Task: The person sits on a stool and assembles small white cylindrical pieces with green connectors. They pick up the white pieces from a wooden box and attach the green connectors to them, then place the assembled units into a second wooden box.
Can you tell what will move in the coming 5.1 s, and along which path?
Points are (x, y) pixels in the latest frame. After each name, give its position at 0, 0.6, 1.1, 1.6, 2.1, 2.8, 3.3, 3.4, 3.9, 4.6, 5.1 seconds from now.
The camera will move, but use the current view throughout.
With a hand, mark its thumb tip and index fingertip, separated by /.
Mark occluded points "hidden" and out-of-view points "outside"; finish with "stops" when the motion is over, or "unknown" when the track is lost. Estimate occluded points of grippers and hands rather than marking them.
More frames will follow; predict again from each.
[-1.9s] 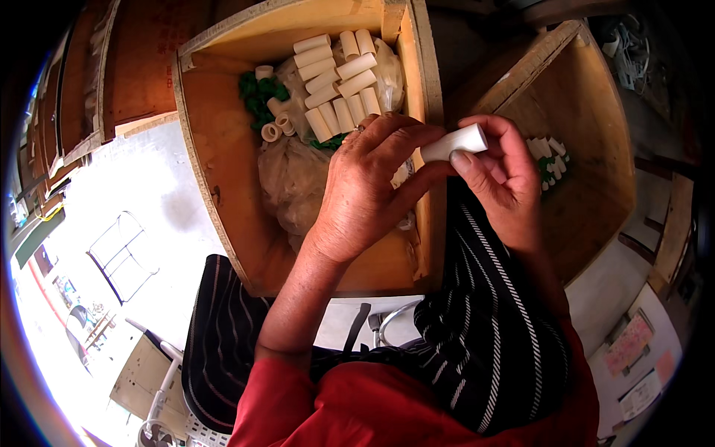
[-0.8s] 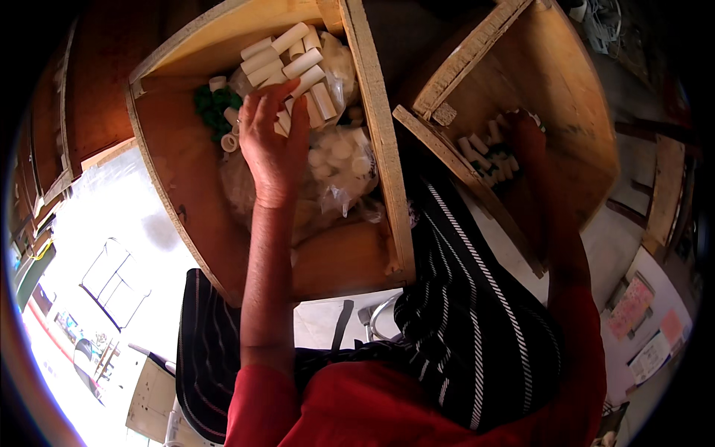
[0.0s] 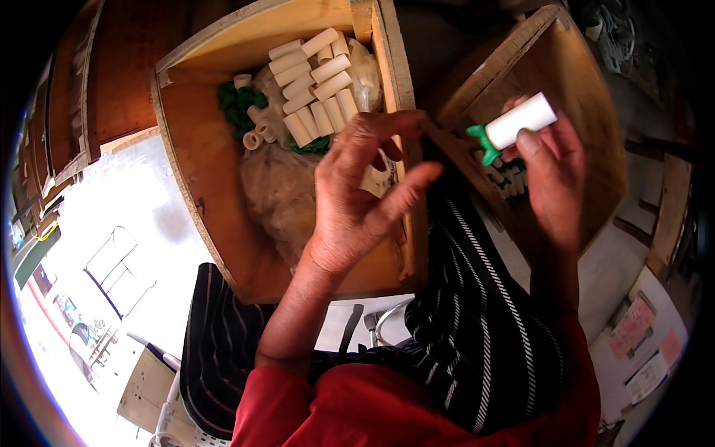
white plastic tube: (521, 121) (466, 146) (470, 123) (408, 127) (329, 54) (324, 46) stops
green connector: (483, 143) (417, 159) hidden hidden hidden hidden hidden hidden hidden hidden hidden
white plastic tube: hidden hidden hidden hidden hidden hidden hidden hidden (536, 121) (459, 105) (398, 117)
green connector: hidden hidden hidden hidden hidden hidden hidden hidden (498, 142) (253, 114) hidden
left hand: (435, 173)/(420, 123) (428, 186)/(418, 138) (271, 134)/(256, 111) (399, 152)/(393, 116) (321, 65)/(312, 50) (315, 54)/(311, 36) (327, 89)/(325, 75) (325, 96)/(324, 83) (424, 162)/(408, 114) (263, 128)/(251, 105) (383, 141)/(377, 108)
right hand: (524, 136)/(518, 97) (478, 156)/(472, 119) (470, 135)/(471, 93) (417, 142)/(421, 99) (456, 135)/(457, 92) (550, 106)/(546, 92) (508, 145)/(516, 143) (509, 143)/(516, 142) (544, 129)/(538, 96) (464, 116)/(470, 76) (429, 139)/(432, 97)

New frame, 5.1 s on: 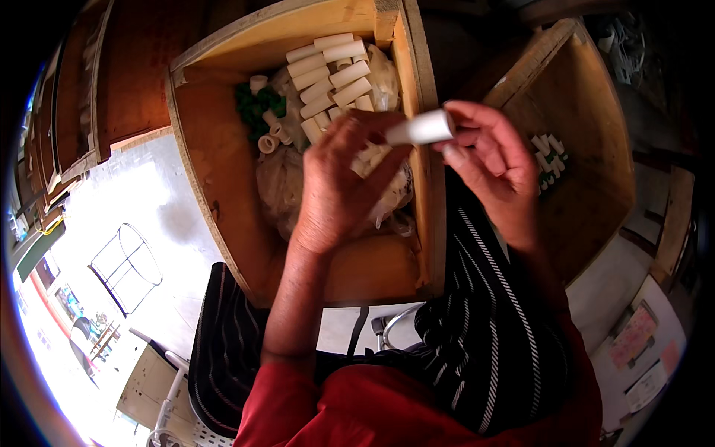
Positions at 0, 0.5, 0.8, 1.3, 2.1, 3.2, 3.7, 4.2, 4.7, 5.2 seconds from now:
white plastic tube: (420, 129) (344, 63) stops
white plastic tube: hidden hidden hidden hidden (534, 128) (364, 111) stops
white plastic tube: hidden hidden hidden hidden hidden hidden hidden hidden (542, 132) (471, 163)
green connector: hidden hidden hidden hidden hidden hidden hidden hidden (524, 151) (426, 176)
left hand: (402, 151)/(398, 117) (328, 74)/(320, 56) (331, 78)/(322, 57) (335, 113)/(330, 99) (404, 165)/(398, 130) (360, 125)/(351, 108) (359, 123)/(350, 101) (355, 123)/(340, 108) (364, 122)/(345, 96) (460, 199)/(444, 149)
right hand: (449, 151)/(453, 109) (512, 146)/(508, 134) (493, 164)/(497, 164) (511, 153)/(512, 137) (553, 133)/(545, 100) (534, 131)/(531, 108) (500, 170)/(507, 157) (511, 149)/(517, 139) (544, 138)/(544, 122) (479, 178)/(478, 137)

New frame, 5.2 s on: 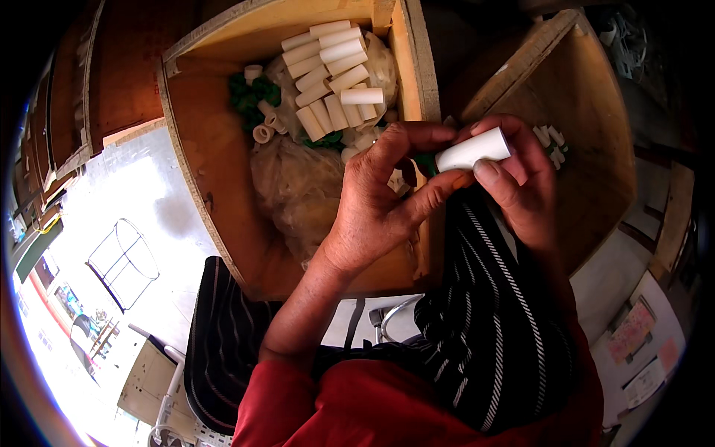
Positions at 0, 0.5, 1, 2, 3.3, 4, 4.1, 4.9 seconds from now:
white plastic tube: (473, 151) (517, 128) (436, 157) (360, 101) stops
green connector: (426, 163) (262, 120) hidden hidden hidden hidden hidden hidden
white plastic tube: hidden hidden hidden hidden (533, 121) (542, 121) (538, 121) (358, 119)
green connector: hidden hidden hidden hidden (512, 132) (347, 136) (312, 125) hidden
left hand: (461, 188)/(445, 135) (275, 123)/(264, 103) (427, 186)/(423, 142) (359, 110)/(350, 79) (355, 116)/(346, 90) (363, 147)/(353, 109) (329, 135)/(315, 101) (362, 144)/(348, 132)
right hand: (481, 166)/(480, 124) (527, 135)/(520, 107) (445, 171)/(446, 133) (546, 132)/(539, 107) (538, 124)/(538, 108) (565, 131)/(545, 100) (560, 131)/(544, 99) (484, 152)/(486, 109)

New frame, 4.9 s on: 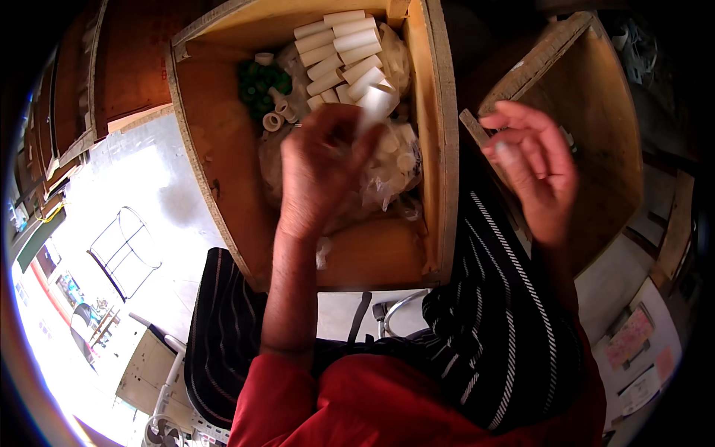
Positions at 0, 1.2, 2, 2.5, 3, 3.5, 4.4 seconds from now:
white plastic tube: (374, 108) (339, 105) (339, 105) (339, 105) (339, 105) hidden hidden
white plastic tube: hidden hidden (471, 142) (474, 119) (409, 137) (334, 100) (342, 103)
green connector: hidden hidden (436, 165) (262, 106) hidden hidden hidden
left hand: (377, 135)/(363, 122) (341, 114)/(326, 103) (457, 195)/(443, 136) (291, 124)/(275, 98) (405, 159)/(394, 137) (349, 108)/(327, 114) (407, 142)/(392, 121)
right hand: (501, 148)/(504, 105) (537, 156)/(546, 149) (495, 140)/(487, 104) (490, 125)/(487, 86) (443, 155)/(446, 113) (558, 119)/(553, 102) (541, 136)/(549, 119)

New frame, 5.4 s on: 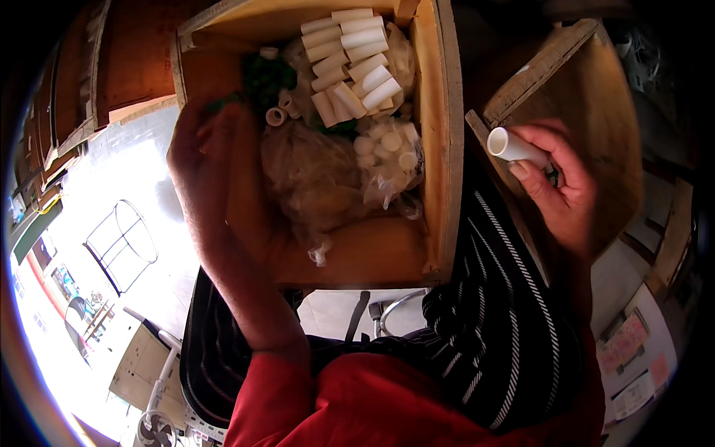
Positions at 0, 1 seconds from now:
white plastic tube: (517, 149) (318, 98)
left hand: (238, 108)/(235, 94) (318, 116)/(317, 116)
right hand: (511, 162)/(514, 132) (513, 152)/(521, 108)

